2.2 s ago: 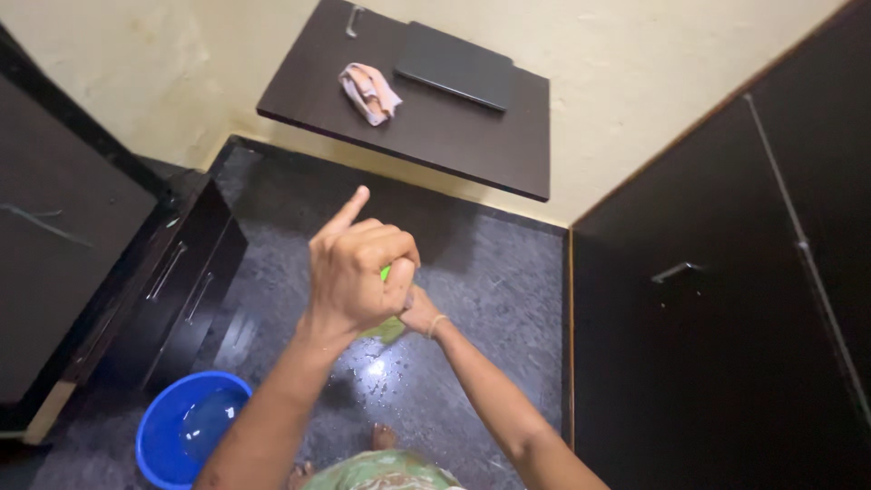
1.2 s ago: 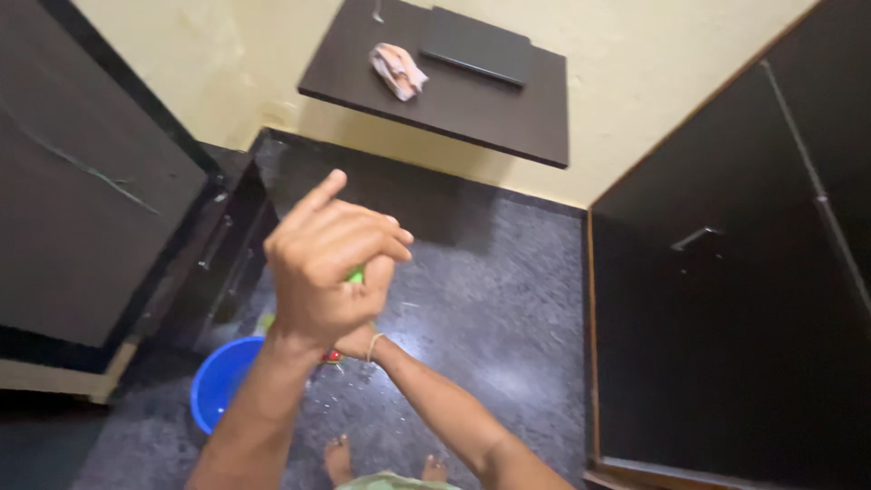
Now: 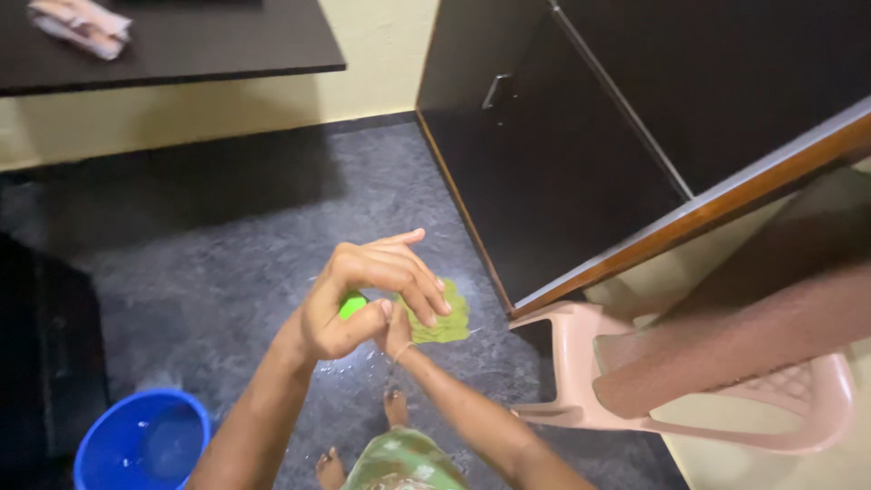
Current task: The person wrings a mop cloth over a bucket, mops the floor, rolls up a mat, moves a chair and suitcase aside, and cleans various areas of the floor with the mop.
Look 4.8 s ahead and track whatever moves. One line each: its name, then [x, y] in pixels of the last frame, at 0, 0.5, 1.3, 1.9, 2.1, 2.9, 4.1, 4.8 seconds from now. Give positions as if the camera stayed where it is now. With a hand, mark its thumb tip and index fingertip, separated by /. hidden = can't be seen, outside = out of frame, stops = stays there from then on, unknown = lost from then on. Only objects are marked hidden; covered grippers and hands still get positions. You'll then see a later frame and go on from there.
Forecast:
mop with blue handle and green cloth head: [415, 313] [301, 392] [532, 286] [395, 455] [395, 478] [625, 417] outside outside
left hand: [382, 325]/[421, 320] [395, 312]/[418, 319] [605, 338]/[616, 351] [419, 469]/[462, 481] [475, 435]/[518, 451] [704, 452]/[719, 479] outside outside
right hand: [369, 313]/[366, 310] [315, 363]/[301, 343] [481, 322]/[480, 319] [318, 434]/[317, 419] [343, 454]/[365, 455] [544, 398]/[541, 394] outside/[640, 486] outside

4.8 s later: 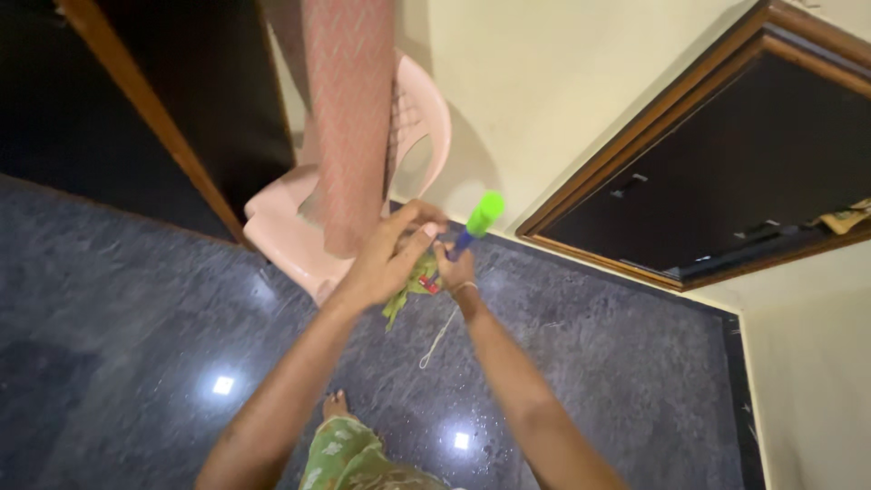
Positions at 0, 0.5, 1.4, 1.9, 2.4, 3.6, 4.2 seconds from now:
mop with blue handle and green cloth head: [456, 252] [448, 134] [440, 92] [383, 133] [293, 203] [163, 209] [134, 154]
pink plastic chair: [340, 211] [340, 211] [351, 200] [310, 252] [239, 329] [156, 379] [134, 338]
rolled pink and green woven mat: [346, 116] [344, 40] [352, 62] [307, 92] [227, 150] [12, 220] outside
left hand: [428, 232]/[441, 222] [346, 116]/[335, 95] [322, 63]/[337, 81] [277, 99]/[269, 107] [252, 226]/[213, 215] [240, 286]/[121, 297] [207, 245]/[114, 216]
right hand: [435, 245]/[438, 252] [438, 139]/[457, 123] [420, 112]/[417, 107] [379, 158]/[374, 156] [297, 224]/[301, 221] [161, 229]/[160, 217] [129, 173]/[139, 165]

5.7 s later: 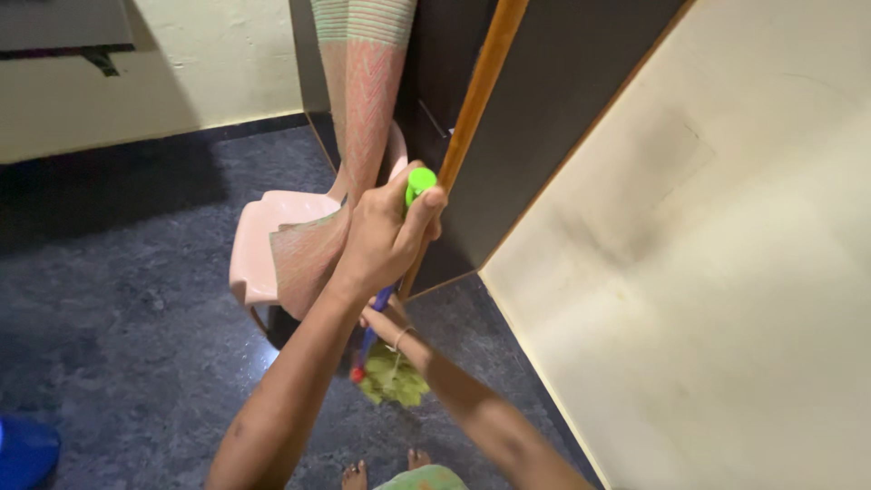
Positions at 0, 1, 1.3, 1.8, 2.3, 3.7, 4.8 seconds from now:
mop with blue handle and green cloth head: [382, 299] [567, 313] [609, 346] [550, 433] outside outside outside
left hand: [438, 187]/[434, 204] [629, 247]/[617, 285] [671, 254]/[657, 285] [718, 454]/[657, 484] outside outside outside
right hand: [357, 301]/[361, 312] [521, 303]/[520, 312] [563, 348]/[563, 361] [485, 392]/[489, 407] outside outside outside

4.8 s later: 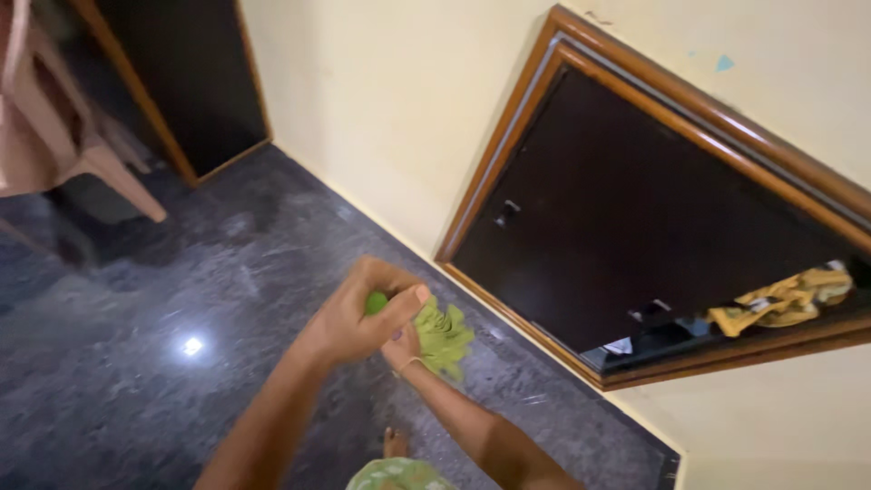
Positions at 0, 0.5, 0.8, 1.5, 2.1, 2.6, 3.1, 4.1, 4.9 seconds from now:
mop with blue handle and green cloth head: [429, 331] [292, 434] [424, 398] [565, 440] outside outside outside outside outside
left hand: [418, 291]/[410, 286] [304, 352]/[295, 411] [458, 344]/[451, 393] [634, 478]/[608, 487] outside outside outside outside outside
right hand: [376, 324]/[381, 333] [268, 431]/[289, 431] [392, 390]/[411, 397] [481, 408]/[481, 404] outside outside [576, 463]/[584, 456] outside outside

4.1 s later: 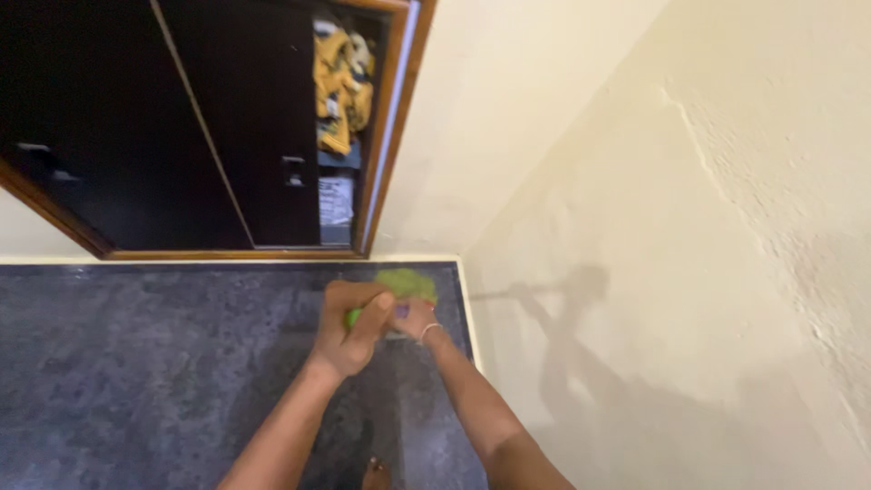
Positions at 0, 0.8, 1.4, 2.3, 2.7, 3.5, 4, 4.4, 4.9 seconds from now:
mop with blue handle and green cloth head: [400, 308] [363, 445] outside outside outside outside outside outside outside
left hand: [388, 294]/[379, 323] [333, 450]/[291, 479] outside outside unknown
right hand: [385, 317]/[388, 310] [368, 419]/[379, 411] outside outside outside outside outside outside outside

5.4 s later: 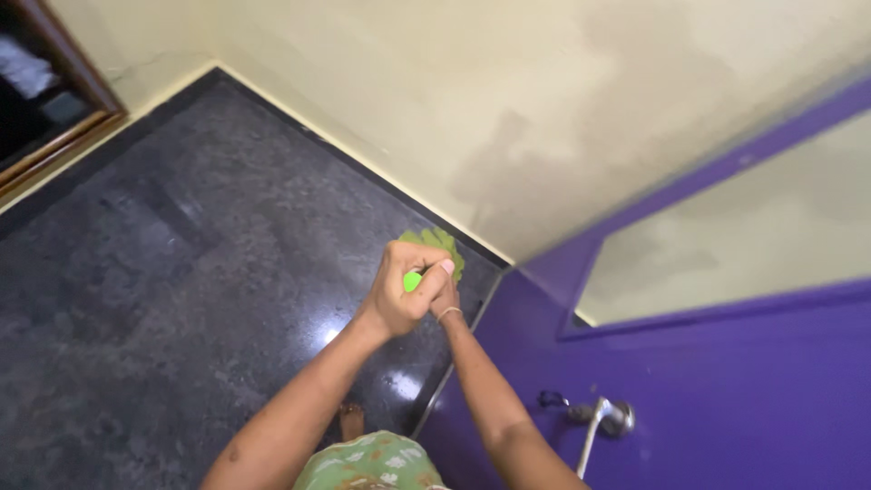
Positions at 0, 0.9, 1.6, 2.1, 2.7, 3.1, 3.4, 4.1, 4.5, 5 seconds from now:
mop with blue handle and green cloth head: [429, 261] [342, 437] outside outside outside outside outside outside outside outside
left hand: [443, 263]/[426, 289] outside outside outside outside outside unknown
right hand: [411, 279]/[418, 271] [306, 363]/[308, 366] [239, 478]/[247, 466] [324, 424]/[335, 416] outside outside outside outside outside outside

